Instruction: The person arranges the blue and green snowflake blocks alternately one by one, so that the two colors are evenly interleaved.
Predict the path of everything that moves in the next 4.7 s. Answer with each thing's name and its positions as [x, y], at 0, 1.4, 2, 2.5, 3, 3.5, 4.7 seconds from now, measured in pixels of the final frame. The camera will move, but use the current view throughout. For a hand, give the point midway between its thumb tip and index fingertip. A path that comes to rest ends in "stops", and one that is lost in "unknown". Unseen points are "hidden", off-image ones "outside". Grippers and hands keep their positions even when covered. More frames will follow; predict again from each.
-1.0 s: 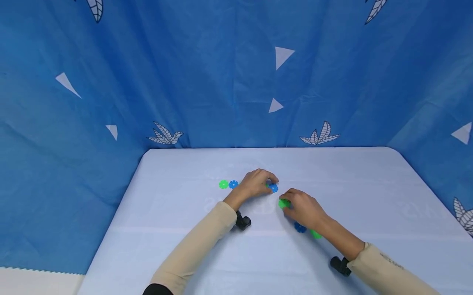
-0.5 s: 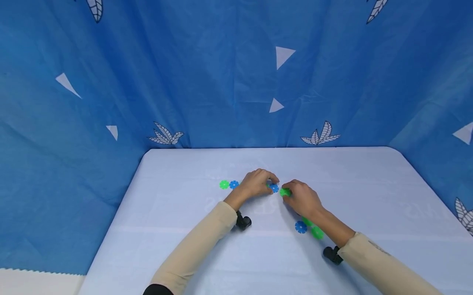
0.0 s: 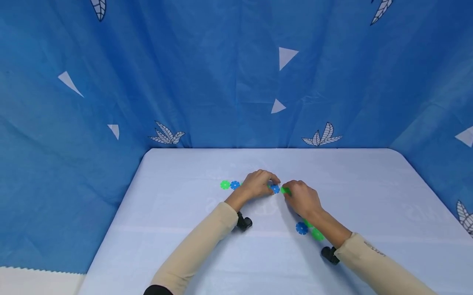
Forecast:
blue snowflake block: [302, 228] [302, 228] [302, 228] [302, 229] [302, 229] [300, 229] [297, 192]
left hand: [278, 189] [278, 189] [278, 190] [287, 188] stops
right hand: [285, 193] [284, 192] [294, 221] [301, 232] [300, 235] [298, 233] [296, 193]

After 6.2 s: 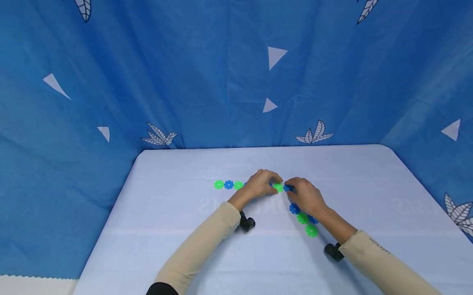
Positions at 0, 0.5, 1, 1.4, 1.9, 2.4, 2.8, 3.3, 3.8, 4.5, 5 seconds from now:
green snowflake block: [303, 218] [303, 218] [303, 218] [303, 218] [303, 217] [303, 219] [306, 208] [302, 194] [302, 190] stops
left hand: [281, 188] [281, 188] [282, 188] [291, 187] stops
right hand: [287, 189] [291, 190] [303, 214] [303, 221] [302, 221] [303, 223] [305, 210] [302, 195] [301, 192] stops

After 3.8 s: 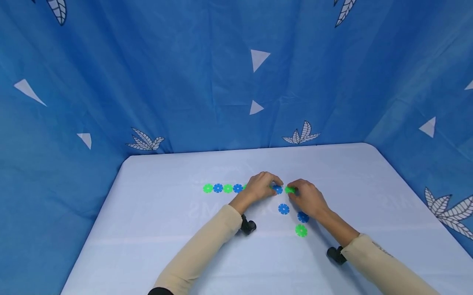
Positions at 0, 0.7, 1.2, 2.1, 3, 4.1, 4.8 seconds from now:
blue snowflake block: [284, 209] [284, 209] [284, 209] [284, 209] [293, 210] [300, 190] [298, 189]
left hand: [280, 190] [281, 190] [280, 191] [282, 189] [292, 190] stops
right hand: [289, 192] [288, 192] [290, 191] [283, 212] [291, 213] [299, 191] [298, 191]

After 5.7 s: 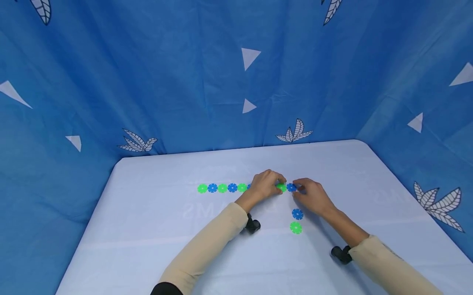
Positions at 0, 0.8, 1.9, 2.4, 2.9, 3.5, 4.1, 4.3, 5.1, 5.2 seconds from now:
green snowflake block: [296, 228] [296, 227] [295, 229] [303, 209] [303, 189] stops
left hand: [285, 188] [290, 186] [293, 188] [294, 188] [293, 188] [294, 188] [294, 188] [293, 187] [305, 185] [305, 185]
right hand: [295, 189] [296, 227] [293, 232] [303, 212] [303, 190] [303, 187] [304, 187] [302, 191] [298, 220] [299, 222]

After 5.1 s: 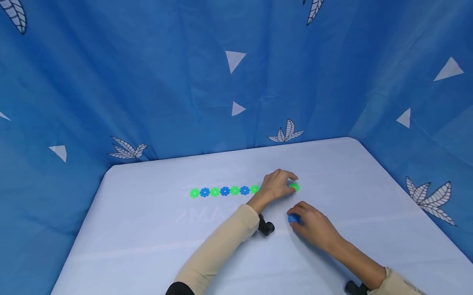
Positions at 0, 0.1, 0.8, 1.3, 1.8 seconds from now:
blue snowflake block: [293, 218] [295, 220] [305, 213] [307, 192] [305, 187]
right hand: [290, 221] [292, 223] [304, 214] [307, 193] [305, 188]

